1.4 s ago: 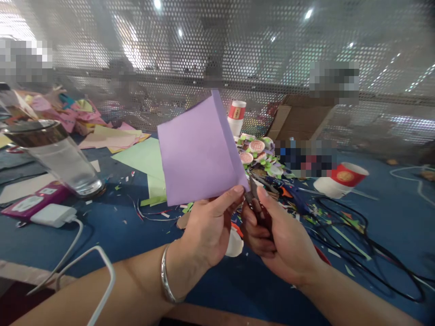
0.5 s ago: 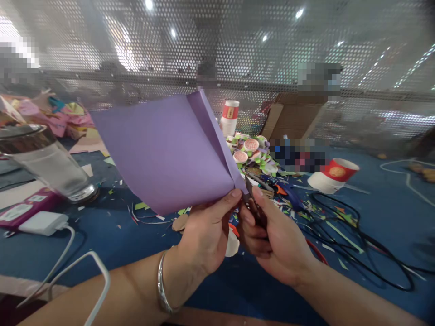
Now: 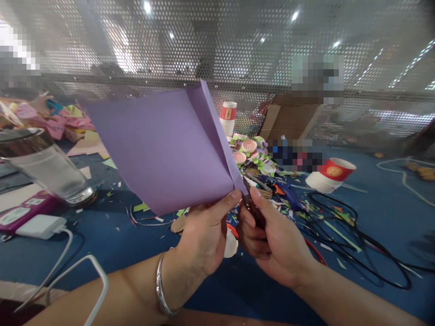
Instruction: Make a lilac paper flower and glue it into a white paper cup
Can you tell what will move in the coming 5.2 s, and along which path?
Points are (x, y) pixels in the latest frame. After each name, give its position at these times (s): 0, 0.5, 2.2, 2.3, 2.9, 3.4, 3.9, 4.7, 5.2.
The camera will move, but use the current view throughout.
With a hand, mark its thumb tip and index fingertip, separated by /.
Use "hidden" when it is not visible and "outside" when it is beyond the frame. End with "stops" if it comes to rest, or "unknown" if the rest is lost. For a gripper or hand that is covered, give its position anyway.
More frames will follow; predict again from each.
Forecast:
lilac paper sheet: (170, 149) (197, 154) (194, 243) (196, 256) (211, 287) (193, 255) (186, 256) (190, 271) (186, 282)
small dark scissors: (251, 205) (265, 188) (271, 219) (272, 223) (256, 213) (263, 210) (264, 210) (259, 222) (257, 224)
right hand: (250, 186)/(251, 224) (247, 192)/(247, 203) (254, 241)/(262, 243) (253, 241)/(261, 244) (242, 232)/(254, 240) (247, 217)/(247, 211) (250, 216)/(253, 211) (245, 230)/(246, 223) (244, 236)/(247, 226)

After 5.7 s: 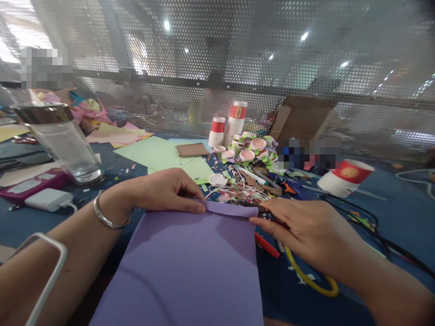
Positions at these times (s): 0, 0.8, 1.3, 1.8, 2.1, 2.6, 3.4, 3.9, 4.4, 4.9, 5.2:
lilac paper sheet: (189, 266) (191, 267) (191, 268) (195, 269) (196, 270) (198, 271) (202, 274) (205, 274) (205, 274) (207, 275) (205, 265)
small dark scissors: (265, 212) (264, 213) (261, 213) (260, 213) (259, 213) (259, 216) (252, 213) (250, 213) (251, 213) (252, 214) (254, 213)
left hand: (206, 212)/(204, 214) (209, 213)/(205, 216) (209, 215)/(205, 217) (211, 216)/(208, 219) (212, 218)/(209, 220) (213, 219)/(211, 219) (217, 224)/(214, 223) (219, 224)/(214, 225) (219, 226)/(213, 226) (222, 226)/(216, 225) (213, 215)/(203, 220)
right hand: (254, 220)/(267, 224) (254, 222)/(262, 221) (253, 222)/(265, 226) (252, 224)/(269, 229) (252, 224)/(270, 230) (251, 225)/(271, 232) (249, 226)/(268, 236) (249, 225)/(266, 236) (249, 225)/(266, 236) (253, 226)/(260, 232) (255, 224)/(259, 225)

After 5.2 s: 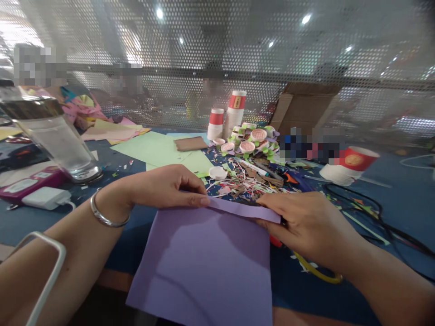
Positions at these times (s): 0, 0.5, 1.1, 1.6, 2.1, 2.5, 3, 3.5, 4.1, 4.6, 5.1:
lilac paper sheet: (206, 257) (215, 264) (220, 267) (220, 267) (210, 262) (211, 256) (216, 241) (225, 232) (235, 234) (230, 240) (225, 252)
small dark scissors: (256, 204) (255, 203) (253, 204) (252, 203) (252, 203) (256, 200) (273, 198) (281, 189) (281, 185) (271, 192) (263, 201)
left hand: (213, 207)/(203, 213) (221, 210)/(204, 217) (222, 214)/(202, 220) (226, 214)/(200, 220) (220, 206)/(210, 210) (208, 201)/(193, 208) (208, 179)/(188, 188) (211, 168)/(192, 183) (217, 177)/(197, 189) (216, 181)/(191, 187) (219, 186)/(196, 194)
right hand: (256, 215)/(260, 216) (254, 214)/(261, 217) (254, 216)/(265, 221) (251, 215)/(264, 222) (249, 215)/(261, 221) (248, 214)/(266, 216) (253, 200)/(267, 204) (259, 187)/(259, 180) (263, 182)/(273, 189) (256, 192)/(266, 193) (249, 205)/(253, 204)

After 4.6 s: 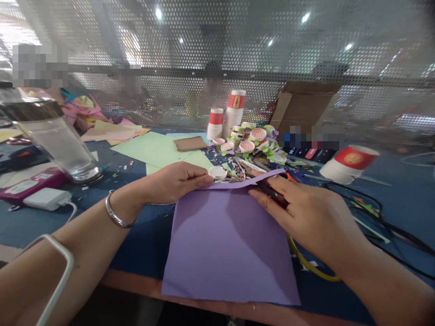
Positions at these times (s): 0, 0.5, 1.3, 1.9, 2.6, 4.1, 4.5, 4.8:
lilac paper sheet: (230, 239) (225, 251) (224, 261) (221, 257) (223, 262) (225, 258) (220, 248) (212, 208)
small dark scissors: (271, 191) (262, 200) (258, 204) (258, 204) (259, 205) (260, 201) (266, 198) (281, 185)
left hand: (215, 181)/(191, 187) (218, 186)/(196, 194) (223, 202)/(208, 207) (221, 204)/(210, 206) (219, 206)/(204, 212) (224, 198)/(209, 199) (220, 189)/(217, 191) (209, 156)/(209, 154)
right hand: (256, 191)/(266, 193) (248, 205)/(253, 203) (246, 210)/(248, 205) (246, 211)/(242, 206) (248, 210)/(239, 206) (249, 203)/(259, 212) (249, 200)/(263, 210) (261, 186)/(273, 196)

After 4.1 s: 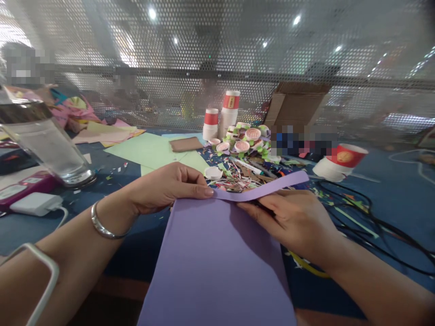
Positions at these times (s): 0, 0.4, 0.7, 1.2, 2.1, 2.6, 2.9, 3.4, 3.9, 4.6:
lilac paper sheet: (220, 259) (215, 249) (207, 209) (211, 113) (249, 137) (228, 131) (207, 133) (162, 125) (168, 130) (172, 136)
small dark scissors: (254, 201) (261, 198) (275, 185) (287, 165) (310, 161) (288, 165) (281, 163) (262, 177) (249, 181) (248, 179)
left hand: (219, 199)/(204, 200) (214, 190)/(212, 192) (203, 157)/(203, 155) (182, 164)/(195, 131) (202, 166)/(186, 127) (229, 183)/(218, 197) (228, 166)/(226, 183) (217, 155)/(218, 158) (222, 162)/(220, 161) (224, 153)/(227, 147)
right hand: (244, 203)/(254, 212) (244, 200)/(258, 209) (255, 186)/(267, 195) (284, 160)/(272, 178) (272, 166)/(293, 183) (261, 170)/(265, 174) (259, 169)/(263, 175) (257, 163)/(247, 185) (247, 169)/(241, 197) (247, 166)/(241, 194)

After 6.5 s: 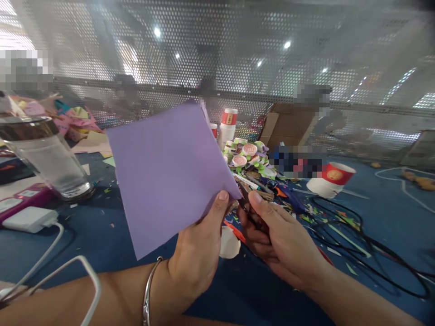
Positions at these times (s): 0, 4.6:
lilac paper sheet: (170, 174) (181, 167)
left hand: (228, 194)/(223, 179) (231, 195)/(224, 214)

